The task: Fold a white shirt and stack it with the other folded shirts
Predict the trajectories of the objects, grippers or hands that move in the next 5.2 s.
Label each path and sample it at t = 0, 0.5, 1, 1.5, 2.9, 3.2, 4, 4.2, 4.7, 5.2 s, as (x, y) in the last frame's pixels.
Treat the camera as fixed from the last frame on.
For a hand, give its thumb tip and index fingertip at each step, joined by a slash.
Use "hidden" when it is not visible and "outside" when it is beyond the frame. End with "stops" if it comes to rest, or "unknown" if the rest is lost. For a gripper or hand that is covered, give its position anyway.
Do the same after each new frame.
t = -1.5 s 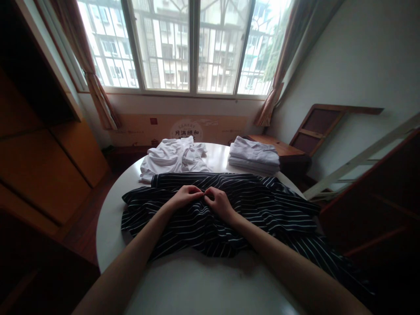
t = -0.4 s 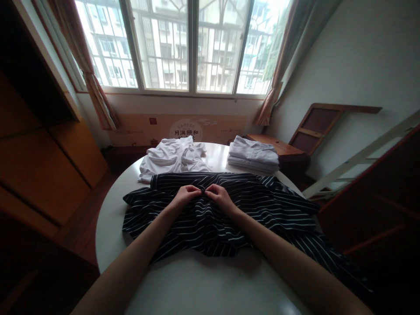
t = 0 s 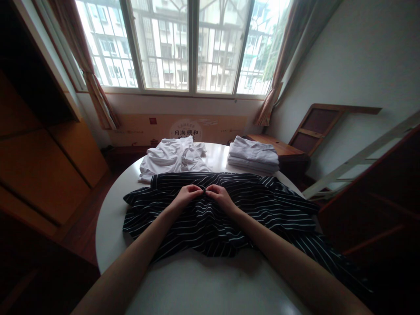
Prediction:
left hand: (204, 192)/(202, 193) (205, 192)/(204, 192) (205, 192)/(204, 193) (206, 193)/(204, 193) (203, 191)/(199, 188) (204, 192)/(200, 189) (203, 194)/(201, 190) (204, 194)/(203, 190) (197, 197)/(193, 197) (181, 204)/(182, 203)

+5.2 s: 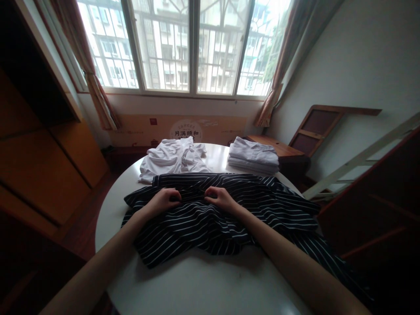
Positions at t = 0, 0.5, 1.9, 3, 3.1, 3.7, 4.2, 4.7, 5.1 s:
black striped garment: (226, 219) (217, 221) (225, 214) stops
left hand: (181, 204)/(182, 203) (176, 206)/(179, 206) (180, 191)/(181, 192) (182, 201)/(184, 201) (181, 200)/(182, 200) (180, 199)/(181, 199) (180, 195)/(180, 196) stops
right hand: (206, 198)/(205, 197) (189, 194)/(186, 197) (190, 200)/(187, 198) (197, 188)/(189, 192) (196, 189)/(189, 192) (177, 208)/(179, 202) (183, 205)/(180, 203) (183, 201)/(183, 200) (183, 205)/(182, 203)

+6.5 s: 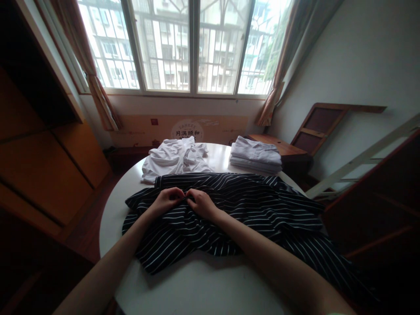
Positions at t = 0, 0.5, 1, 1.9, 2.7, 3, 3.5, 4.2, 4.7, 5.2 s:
left hand: (182, 200)/(184, 198) (182, 200)/(183, 200) (182, 199)/(183, 198) (184, 200)/(186, 198) (182, 196)/(183, 199) (181, 197)/(183, 199) (181, 196)/(184, 197) (183, 198)/(185, 198) (180, 193)/(181, 195) (176, 197)/(173, 202)
right hand: (188, 200)/(185, 198) (188, 199)/(188, 198) (187, 200)/(186, 200) (187, 199)/(186, 200) (188, 197)/(187, 199) (188, 196)/(187, 199) (188, 196)/(186, 199) (188, 195)/(186, 199) (189, 195)/(190, 196) (194, 194)/(196, 195)

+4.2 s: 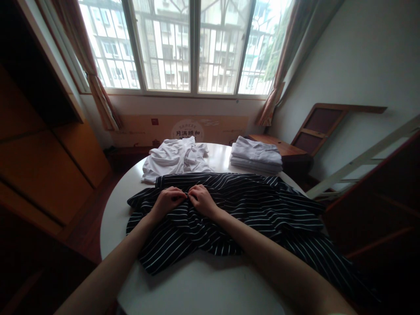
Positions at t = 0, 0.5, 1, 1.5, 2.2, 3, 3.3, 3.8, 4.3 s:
left hand: (184, 198)/(186, 198) (181, 193)/(181, 195) (177, 197)/(174, 202) (178, 201)/(179, 199) (181, 203)/(182, 202) stops
right hand: (189, 195)/(187, 199) (189, 195)/(191, 196) (195, 194)/(197, 195) (191, 198)/(181, 196) (186, 200)/(182, 199) (186, 205)/(183, 201) (186, 205)/(181, 202) (185, 206)/(182, 206) (185, 205)/(182, 206)

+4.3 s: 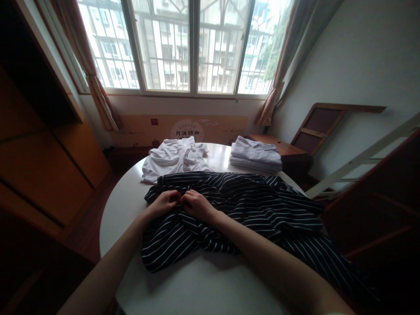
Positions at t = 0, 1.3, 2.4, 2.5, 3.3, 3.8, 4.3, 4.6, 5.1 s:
left hand: (179, 202)/(181, 203) (180, 196)/(182, 196) (180, 198)/(182, 197) (180, 199)/(182, 198) (179, 199)/(180, 199) (180, 197)/(180, 197) (181, 197)/(176, 195) (182, 198)/(176, 196) (181, 199)/(187, 193)
right hand: (184, 205)/(182, 206) (185, 204)/(182, 202) (185, 203)/(183, 203) (185, 202)/(183, 202) (187, 198)/(187, 199) stops

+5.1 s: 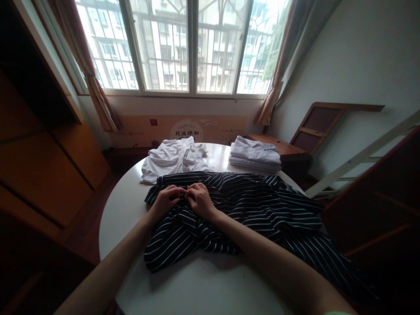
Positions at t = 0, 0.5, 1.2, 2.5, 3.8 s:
black striped garment: (234, 213) (233, 213) (234, 213) (234, 213) (216, 226)
left hand: (181, 199)/(187, 194) (179, 197)/(182, 199) (180, 195)/(185, 194) (179, 190)/(180, 188) (271, 309)/(294, 283)
right hand: (187, 197)/(185, 198) (185, 197)/(185, 198) (188, 193)/(189, 196) (191, 192)/(186, 191) (261, 213)/(262, 208)

